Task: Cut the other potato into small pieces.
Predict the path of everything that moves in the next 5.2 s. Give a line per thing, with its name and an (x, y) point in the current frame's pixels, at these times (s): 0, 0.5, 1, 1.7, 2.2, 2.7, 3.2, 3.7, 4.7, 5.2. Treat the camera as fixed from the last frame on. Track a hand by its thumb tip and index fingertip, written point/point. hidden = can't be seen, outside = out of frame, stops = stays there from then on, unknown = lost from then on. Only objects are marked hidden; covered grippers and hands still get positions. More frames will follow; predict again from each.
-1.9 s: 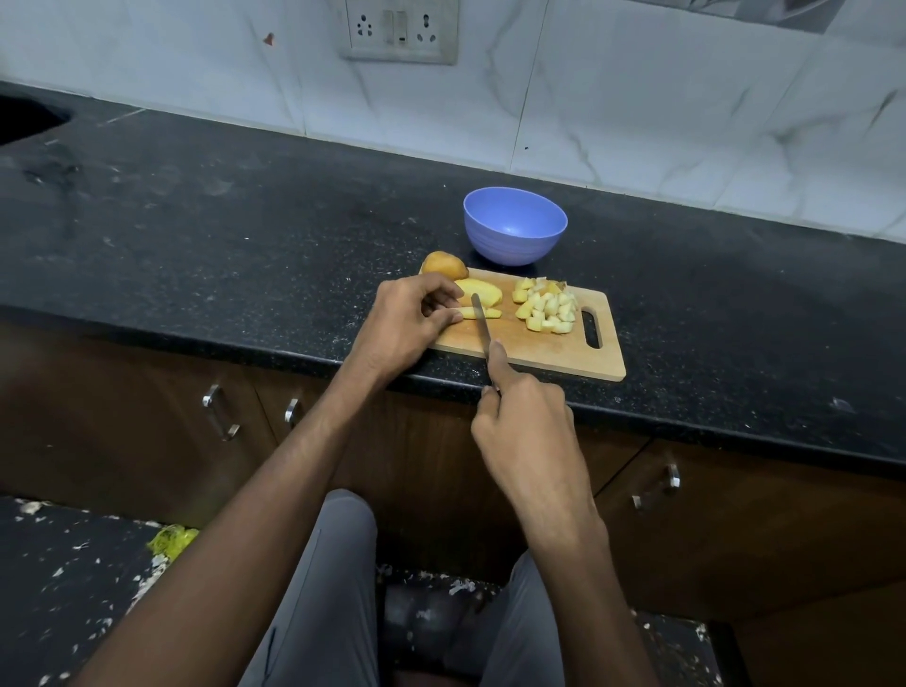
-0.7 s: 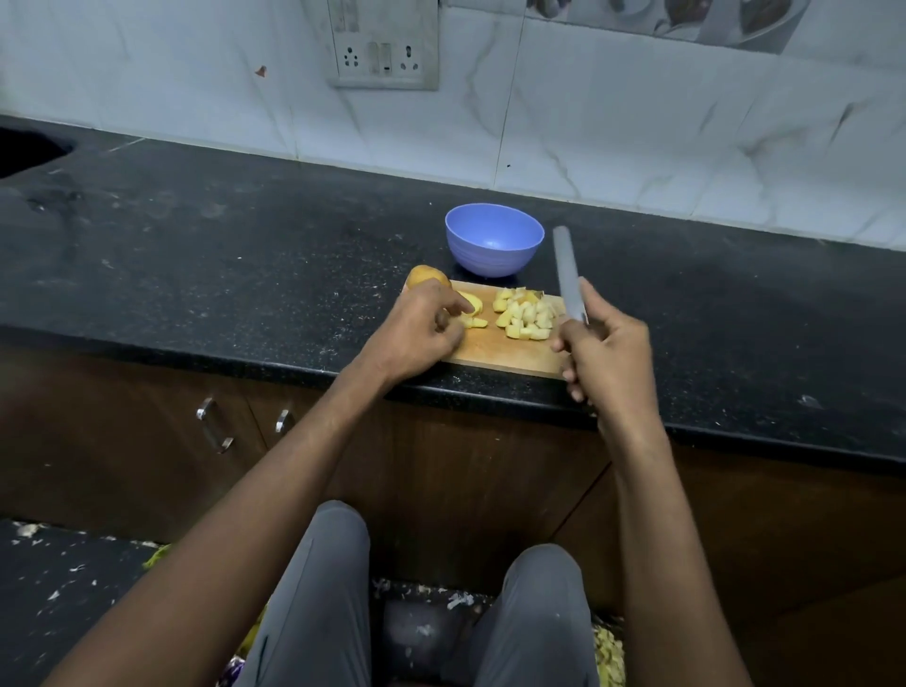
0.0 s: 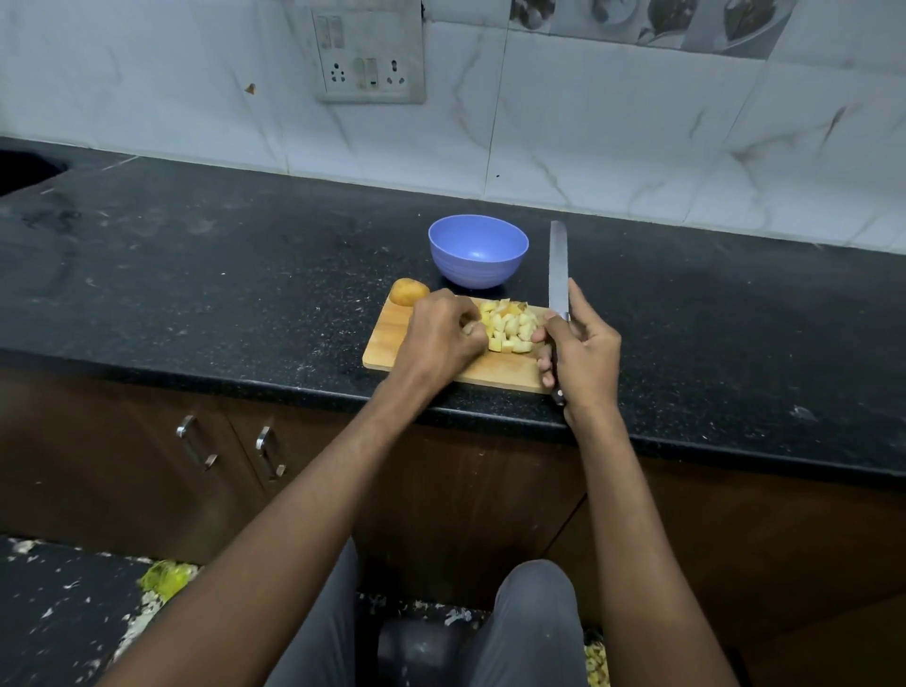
kitchen knife: (559, 295) (556, 295) (543, 297) (542, 296) (540, 296) (539, 295) (498, 318) (454, 357) (459, 361) (447, 354)
flat potato slice: hidden hidden (447, 317) (440, 312) (428, 314) (444, 333) (444, 333) (441, 329) (436, 333) (434, 333)
long potato strip: hidden hidden hidden hidden (422, 281) (436, 310) stops
left hand: (475, 327)/(474, 324) (468, 279)/(467, 316) (435, 325)/(449, 305) (433, 325)/(432, 306) (428, 290)/(421, 281) (435, 329)/(438, 326) (426, 333)/(436, 322) (425, 332)/(430, 320) (426, 336)/(429, 315) (426, 337)/(428, 313)
right hand: (548, 316)/(570, 280) (546, 316)/(572, 280) (535, 320)/(554, 281) (536, 319)/(541, 288) (535, 320)/(543, 282) (533, 322)/(546, 288) (498, 351)/(507, 296) (460, 401)/(468, 343) (467, 401)/(472, 350) (451, 401)/(459, 341)

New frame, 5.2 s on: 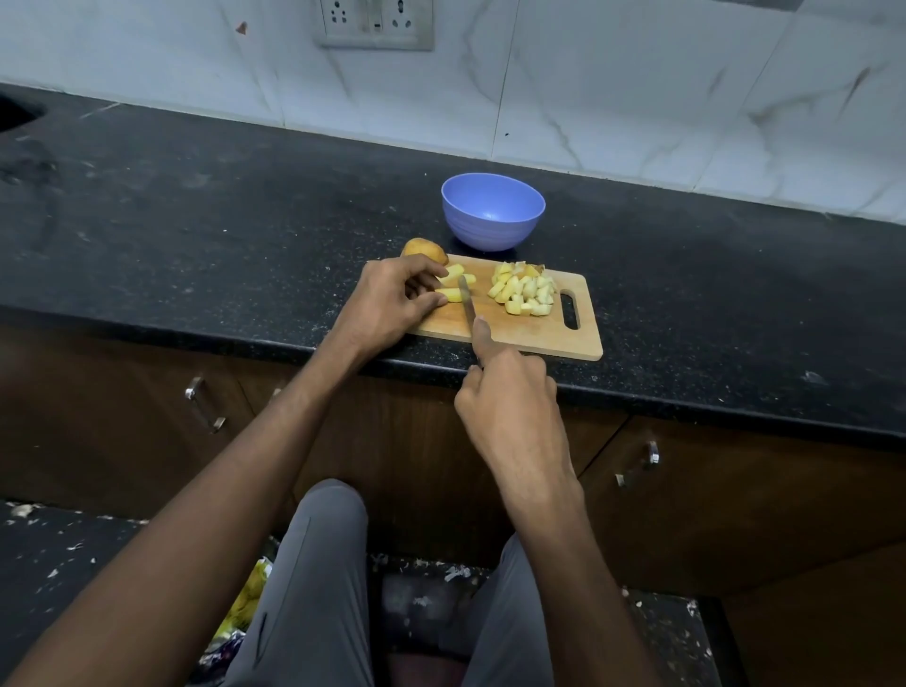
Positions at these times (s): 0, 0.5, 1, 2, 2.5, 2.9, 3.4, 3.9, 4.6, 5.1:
kitchen knife: (471, 314) (462, 316) (461, 307) (518, 307) (589, 246) (591, 255) (582, 255) stops
flat potato slice: (452, 295) (450, 295) (450, 295) (462, 294) (474, 286) hidden hidden hidden hidden hidden
left hand: (443, 298)/(445, 273) (443, 301)/(443, 283) (437, 299)/(432, 275) (440, 300)/(446, 263) (467, 288)/(466, 283) (492, 273)/(497, 258) (507, 277)/(516, 253) (465, 261)/(475, 248) (501, 250)/(501, 243) (508, 252)/(515, 248)
right hand: (476, 361)/(483, 301) (465, 367)/(475, 304) (466, 351)/(474, 292) (523, 329)/(527, 275) (578, 268)/(603, 233) (577, 276)/(604, 245) (570, 278)/(597, 241) stops

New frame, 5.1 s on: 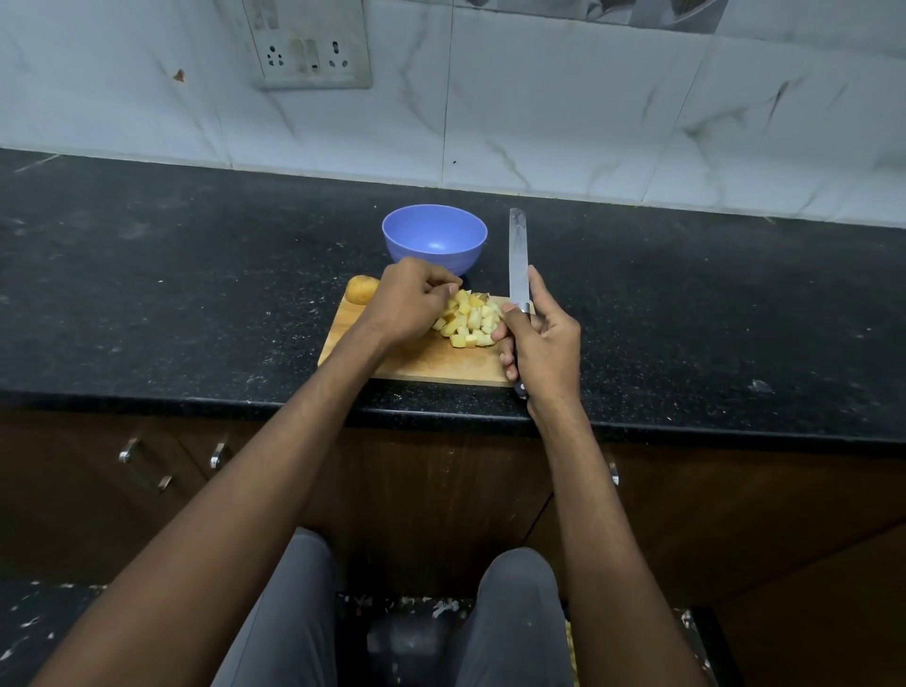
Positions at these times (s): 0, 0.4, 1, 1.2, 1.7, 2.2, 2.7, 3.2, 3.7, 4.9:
kitchen knife: (518, 283) (518, 283) (516, 284) (506, 286) (405, 330) (400, 340) (408, 329) (389, 342) (377, 338) (525, 285)
long potato strip: hidden hidden (386, 310) (395, 316) (390, 324) (392, 322) (386, 324) (387, 324) (383, 326) (414, 320)
left hand: (448, 284)/(456, 279) (436, 288)/(448, 279) (388, 321)/(381, 301) (382, 323)/(384, 304) (377, 328)/(380, 313) (372, 329)/(380, 315) (368, 330)/(371, 293) (368, 330)/(370, 293) (370, 330)/(364, 297) (409, 320)/(405, 316)
right hand: (509, 307)/(534, 268) (510, 308)/(536, 268) (508, 310)/(532, 269) (501, 312)/(524, 268) (419, 380)/(418, 319) (411, 398)/(420, 331) (415, 375)/(422, 318) (396, 399)/(405, 332) (389, 386)/(392, 322) (515, 304)/(543, 266)

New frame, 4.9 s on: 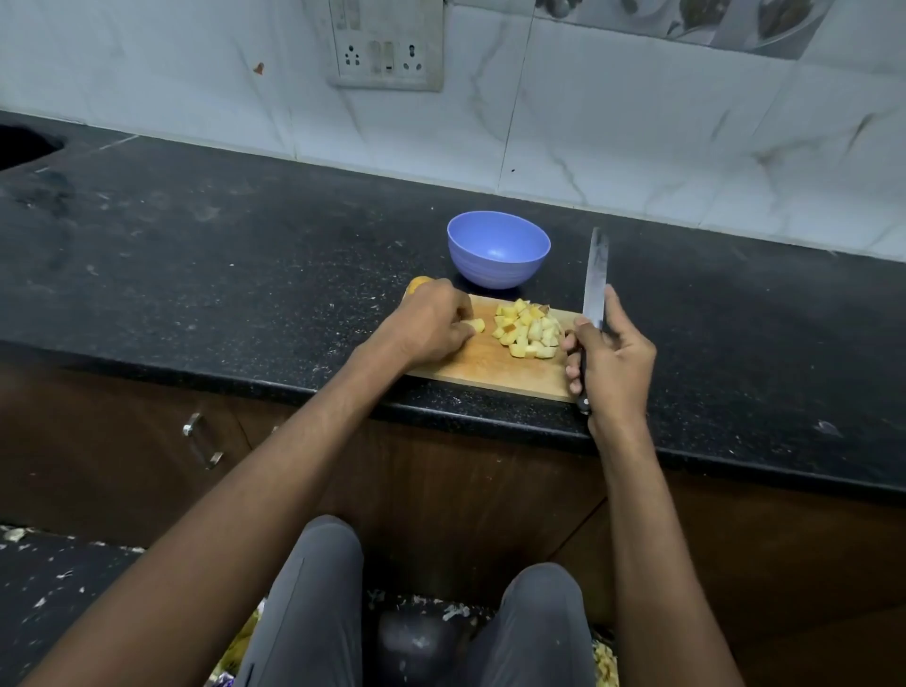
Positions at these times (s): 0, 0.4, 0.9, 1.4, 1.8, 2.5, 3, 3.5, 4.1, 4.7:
kitchen knife: (593, 302) (585, 300) (584, 301) (580, 301) (579, 302) (579, 303) (503, 329) (470, 333) (470, 329) (467, 320)
unpeeled potato half: (419, 285) (419, 285) (419, 285) (419, 285) (434, 302) (451, 311) (457, 313) stops
left hand: (470, 325)/(465, 321) (490, 312)/(488, 309) (491, 296)/(494, 297) (423, 299)/(425, 256) (436, 313)/(440, 283) (481, 320)/(458, 290) (461, 341)/(459, 293) (460, 345)/(459, 294) stops
right hand: (582, 320)/(613, 284) (574, 323)/(603, 287) (572, 325)/(601, 285) (569, 327)/(598, 285) (567, 328)/(596, 286) (567, 328)/(596, 286) (504, 362)/(523, 300) (469, 372)/(468, 341) (466, 370)/(465, 329) (471, 360)/(467, 332)

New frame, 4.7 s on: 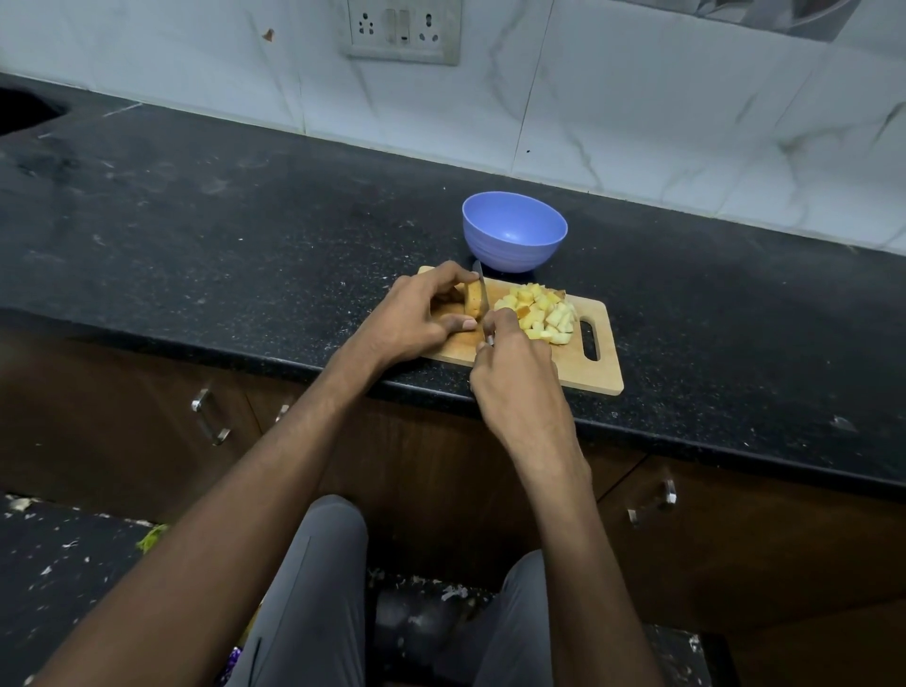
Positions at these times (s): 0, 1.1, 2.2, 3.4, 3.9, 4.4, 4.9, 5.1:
kitchen knife: (484, 302) (478, 302) (536, 317) (536, 290) (508, 326) (494, 326) (492, 325) (486, 323)
unpeeled potato half: (474, 297) (472, 297) (449, 292) stops
cut potato wedge: hidden hidden (486, 309) (470, 292) (477, 306) stops
left hand: (473, 324)/(476, 282) (462, 316)/(467, 271) (453, 312)/(462, 264) (465, 315)/(458, 286) (488, 327)/(478, 290) (486, 324)/(472, 289) (478, 328)/(470, 288) (478, 330)/(468, 290)
right hand: (487, 343)/(483, 315) (467, 362)/(478, 302) (533, 348)/(534, 313) (528, 316)/(535, 291) (509, 360)/(506, 321) (495, 365)/(492, 329) stops

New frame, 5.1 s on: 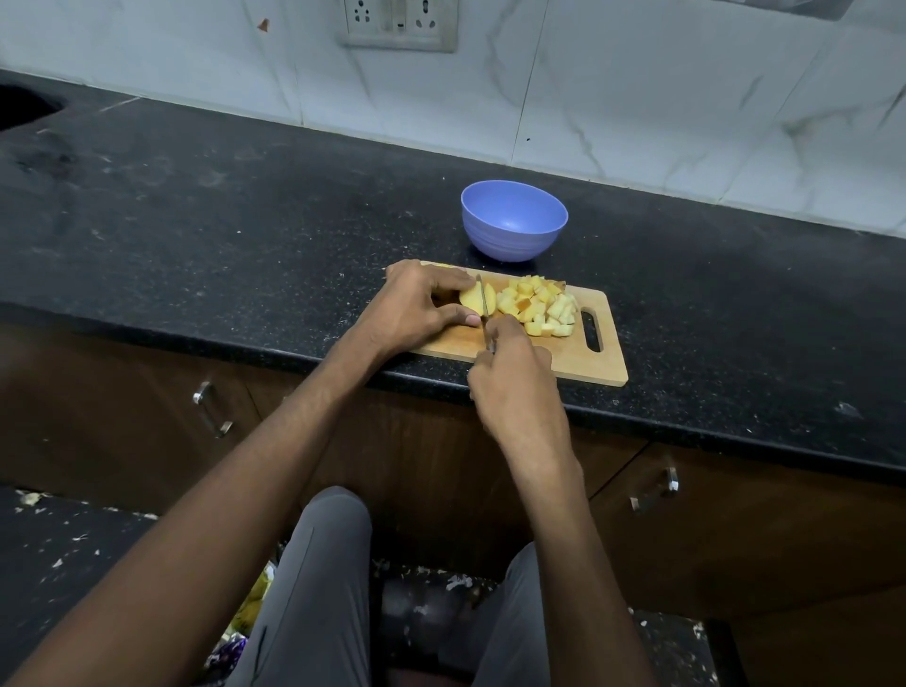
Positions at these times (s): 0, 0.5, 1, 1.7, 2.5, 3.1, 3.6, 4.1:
kitchen knife: (486, 312) (485, 319) (499, 321) (491, 326) (492, 329) (482, 332) (477, 322) (477, 322)
cut potato wedge: (474, 297) (468, 291) (470, 301) (459, 311) (464, 302) stops
left hand: (477, 320)/(468, 279) (481, 310)/(463, 276) (483, 320)/(473, 276) (459, 304)/(470, 284) (466, 315)/(466, 296) (455, 320)/(467, 300) stops

